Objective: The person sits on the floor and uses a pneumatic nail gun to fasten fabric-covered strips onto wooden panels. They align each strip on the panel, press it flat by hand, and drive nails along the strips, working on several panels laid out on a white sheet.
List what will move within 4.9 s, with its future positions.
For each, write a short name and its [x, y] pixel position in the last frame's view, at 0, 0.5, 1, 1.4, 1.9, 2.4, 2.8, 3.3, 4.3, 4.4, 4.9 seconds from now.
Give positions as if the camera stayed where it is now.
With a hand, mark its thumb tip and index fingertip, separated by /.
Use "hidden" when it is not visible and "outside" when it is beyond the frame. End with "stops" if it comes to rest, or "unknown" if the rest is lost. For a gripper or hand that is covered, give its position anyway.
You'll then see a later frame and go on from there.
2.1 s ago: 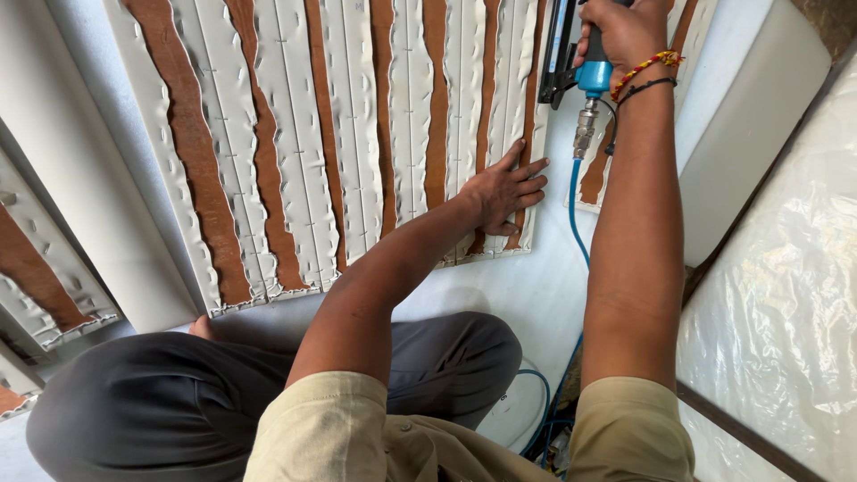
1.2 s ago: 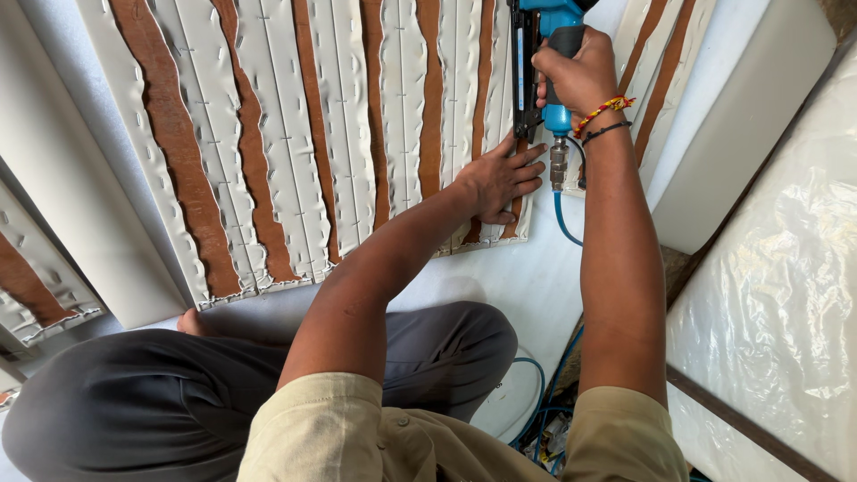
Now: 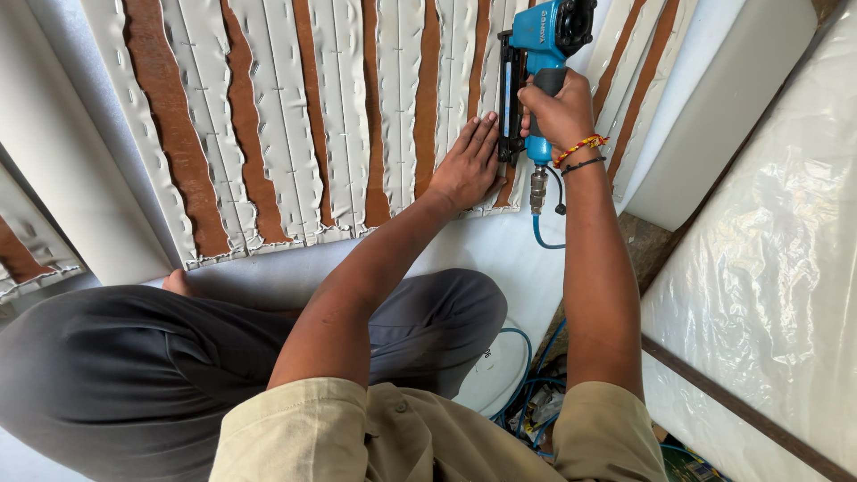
blue pneumatic nail gun: [541, 64] [541, 68] [541, 71] [551, 83] [533, 160] [532, 172] [532, 212] [523, 214] [556, 258] [559, 263] [547, 266]
left hand: [504, 179]/[494, 134] [503, 180]/[490, 138] [505, 178]/[495, 132] [502, 179]/[501, 127] [475, 227]/[493, 175] [473, 225]/[492, 177] [472, 224]/[469, 171] [471, 224]/[472, 165] [474, 224]/[485, 167] stops
right hand: [523, 88]/[527, 86] [523, 91]/[527, 88] [524, 92]/[528, 89] [533, 103]/[536, 98] [516, 177]/[521, 166] [515, 186]/[519, 179] [515, 223]/[516, 211] [505, 225]/[510, 218] [537, 262]/[552, 244] [538, 267]/[560, 252] [526, 264]/[546, 257]

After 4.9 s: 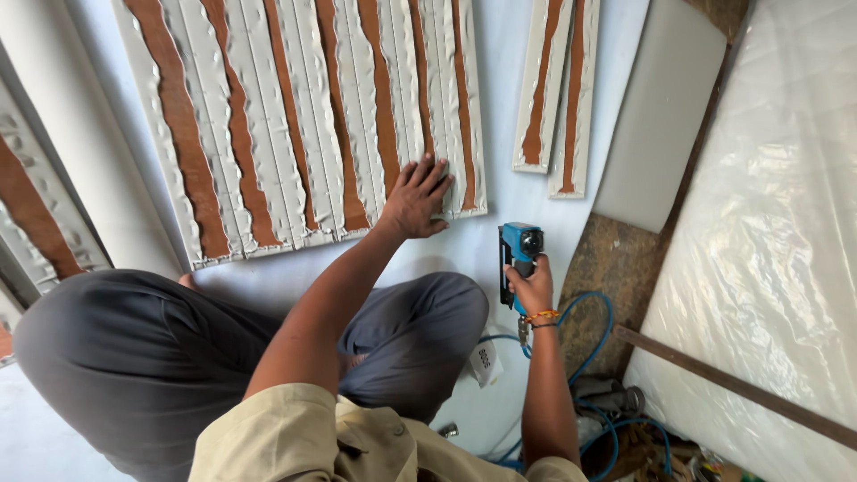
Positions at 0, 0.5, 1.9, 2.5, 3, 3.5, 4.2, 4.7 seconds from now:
blue pneumatic nail gun: [520, 257] outside outside [518, 241] [500, 269] stops
fabric-covered wooden strip: [542, 80] [542, 80] [542, 80] [542, 80] [542, 80] [576, 64] [554, 92] [536, 99]
left hand: [446, 226]/[450, 174] [446, 80]/[440, 22] [441, 94]/[445, 47] [442, 102]/[441, 57] [422, 239]/[430, 191] [416, 231]/[428, 189] [479, 191]/[489, 142] [480, 186]/[480, 137]
right hand: [505, 265]/[524, 257] [488, 30]/[491, 31] outside [514, 274]/[531, 257] [494, 284]/[501, 278] [534, 135]/[564, 136] [511, 162]/[527, 155] [506, 179]/[517, 171]

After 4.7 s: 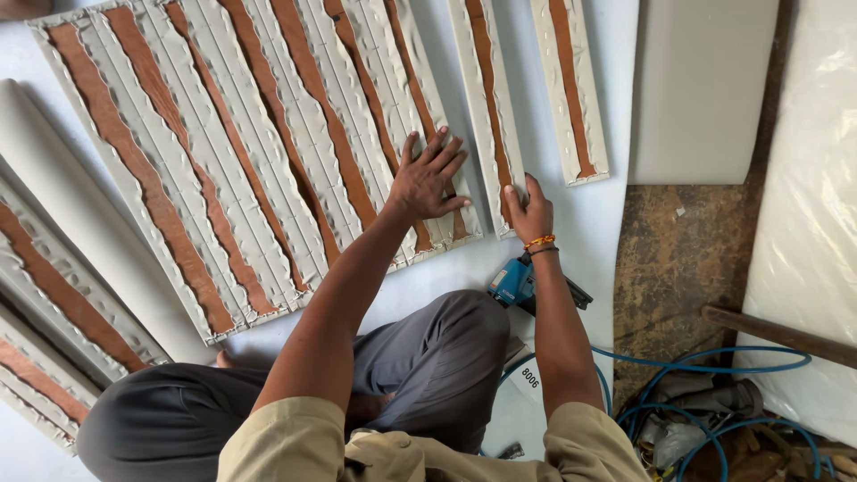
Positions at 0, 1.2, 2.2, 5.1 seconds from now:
fabric-covered wooden strip: [490, 104] [480, 152] [486, 174] hidden
left hand: [474, 202]/[463, 149] [480, 189]/[464, 138] [480, 195]/[491, 162] unknown
right hand: [507, 184]/[519, 169] [494, 180]/[505, 169] [491, 186]/[505, 172] [514, 297]/[517, 296]

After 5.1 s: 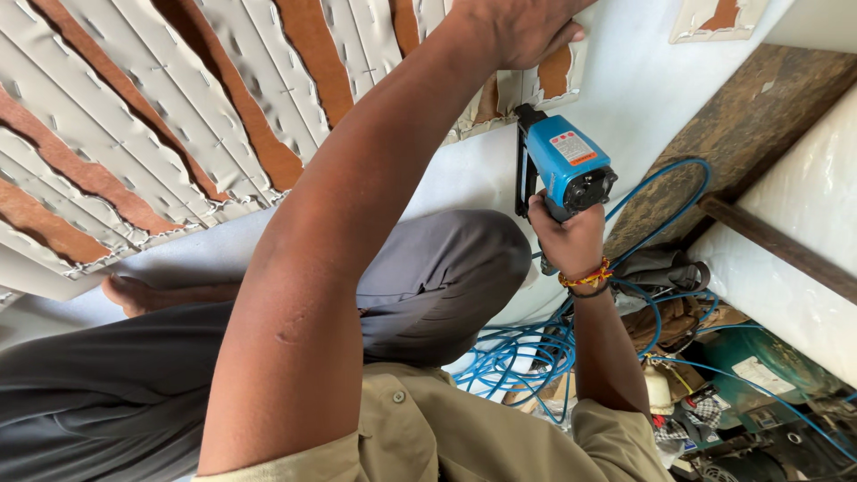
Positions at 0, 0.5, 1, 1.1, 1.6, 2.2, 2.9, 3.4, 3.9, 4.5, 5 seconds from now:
blue pneumatic nail gun: [558, 171] [590, 162] [578, 118] [577, 118] [681, 159] outside hidden hidden outside outside outside
fabric-covered wooden strip: hidden [561, 58] [565, 33] [564, 36] [563, 25] outside outside outside outside outside outside
right hand: [533, 201]/[538, 199] [557, 190]/[559, 195] [547, 155]/[549, 161] [545, 155]/[547, 161] [628, 187]/[628, 190] outside unknown

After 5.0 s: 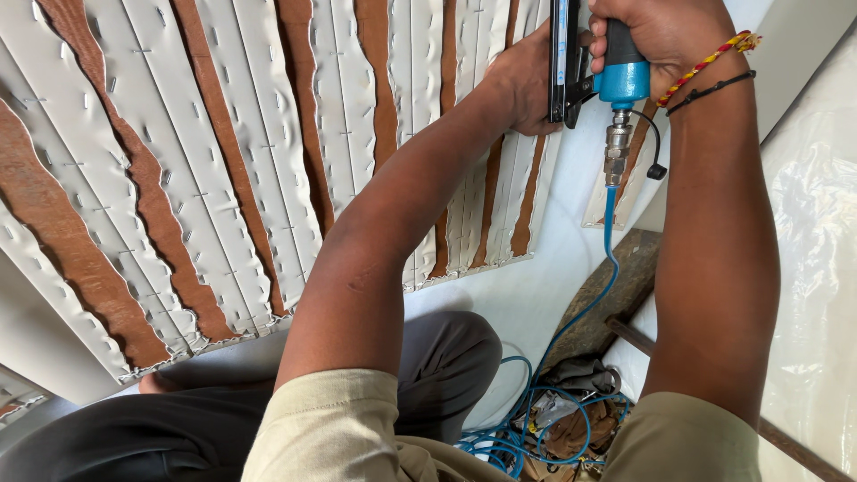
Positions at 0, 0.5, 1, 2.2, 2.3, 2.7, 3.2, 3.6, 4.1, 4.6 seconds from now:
blue pneumatic nail gun: [601, 62] [618, 91] [586, 108] [573, 163] [572, 164] [569, 170] [578, 226] [559, 228] [556, 231] [575, 255]
fabric-covered wooden strip: [536, 167] [535, 171] [523, 237] [522, 249] [523, 249] [521, 254] [544, 145] [545, 155] [544, 155] [542, 177]
left hand: [556, 123]/[570, 88] [554, 126]/[560, 93] [536, 216]/[531, 184] [528, 220]/[539, 196] [528, 221]/[536, 198] [545, 226]/[540, 224] [520, 270]/[532, 244] [526, 226]/[547, 217] [527, 224]/[549, 218] [538, 263]/[556, 244]
right hand: [592, 6]/[600, 19] [627, 40]/[628, 42] [577, 112]/[576, 109] [553, 181]/[555, 179] [552, 183]/[554, 181] [546, 184]/[550, 184] [559, 242]/[560, 233] [538, 243]/[539, 239] [534, 247]/[536, 240] [556, 271]/[563, 258]

